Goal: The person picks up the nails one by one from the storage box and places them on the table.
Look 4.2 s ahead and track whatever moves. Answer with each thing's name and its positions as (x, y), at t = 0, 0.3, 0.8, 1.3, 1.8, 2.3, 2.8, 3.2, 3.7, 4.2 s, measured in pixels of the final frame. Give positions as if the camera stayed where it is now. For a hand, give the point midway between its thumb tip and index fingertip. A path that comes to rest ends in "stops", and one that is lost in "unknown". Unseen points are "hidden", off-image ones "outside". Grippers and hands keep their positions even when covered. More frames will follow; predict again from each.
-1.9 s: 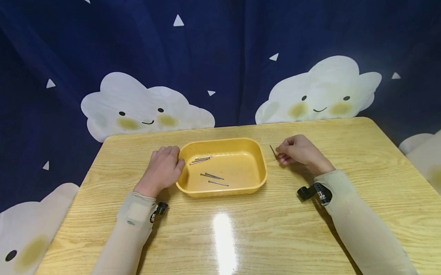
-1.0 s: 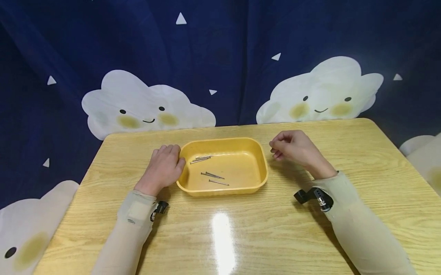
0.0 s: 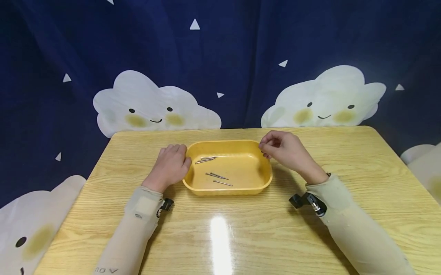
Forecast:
right hand: (262, 147) (253, 149) (244, 156) (236, 163) (231, 167) (228, 172) (225, 178) (224, 183) (226, 187) (227, 187)

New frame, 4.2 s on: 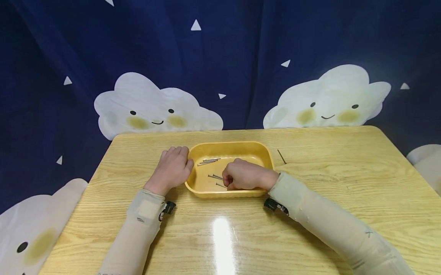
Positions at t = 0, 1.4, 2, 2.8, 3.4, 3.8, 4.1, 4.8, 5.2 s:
silver metal nail: (224, 186) (224, 186) (224, 184) (226, 179) (231, 171) (237, 162) (242, 158) (254, 149) (261, 145)
right hand: (230, 189) (232, 187) (232, 186) (236, 183) (240, 176) (245, 168) (249, 165) (258, 157) (264, 152)

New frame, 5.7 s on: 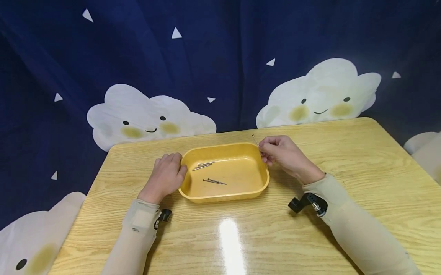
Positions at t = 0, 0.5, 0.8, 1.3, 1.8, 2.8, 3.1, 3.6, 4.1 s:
silver metal nail: (256, 142) (264, 139) (268, 137) (272, 137) (274, 139) (279, 146) (280, 147) (273, 153) (272, 153)
right hand: (262, 150) (270, 146) (273, 143) (276, 144) (279, 145) (282, 151) stops

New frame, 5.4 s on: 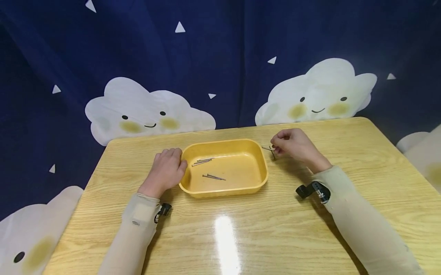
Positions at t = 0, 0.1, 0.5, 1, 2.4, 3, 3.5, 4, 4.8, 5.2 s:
right hand: (274, 142) (272, 141) (261, 141) (250, 144) (226, 164) (223, 173) (222, 177) (223, 178) (225, 180) (225, 176)

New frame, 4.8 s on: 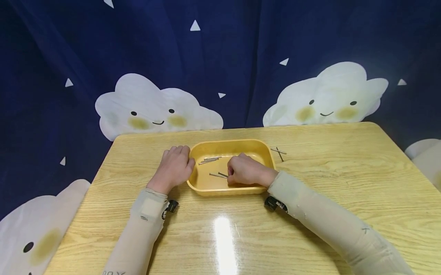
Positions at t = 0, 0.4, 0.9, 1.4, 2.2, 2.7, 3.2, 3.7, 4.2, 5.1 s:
silver metal nail: (224, 175) (224, 171) (223, 168) (228, 161) (236, 150) (242, 147) (250, 139) (259, 134) (268, 133) (281, 132)
right hand: (233, 180) (233, 176) (233, 173) (237, 168) (243, 158) (250, 155) (257, 148) (264, 142) (272, 139) (284, 139)

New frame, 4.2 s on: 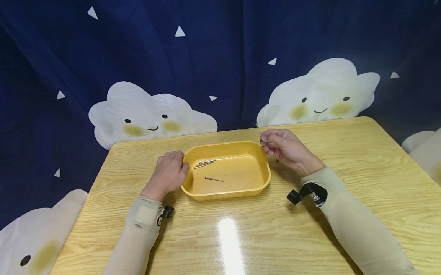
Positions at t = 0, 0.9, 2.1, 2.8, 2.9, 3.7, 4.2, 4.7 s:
silver metal nail: (260, 134) (273, 132) (275, 141) (277, 145) stops
right hand: (264, 139) (276, 138) (279, 146) (282, 152) stops

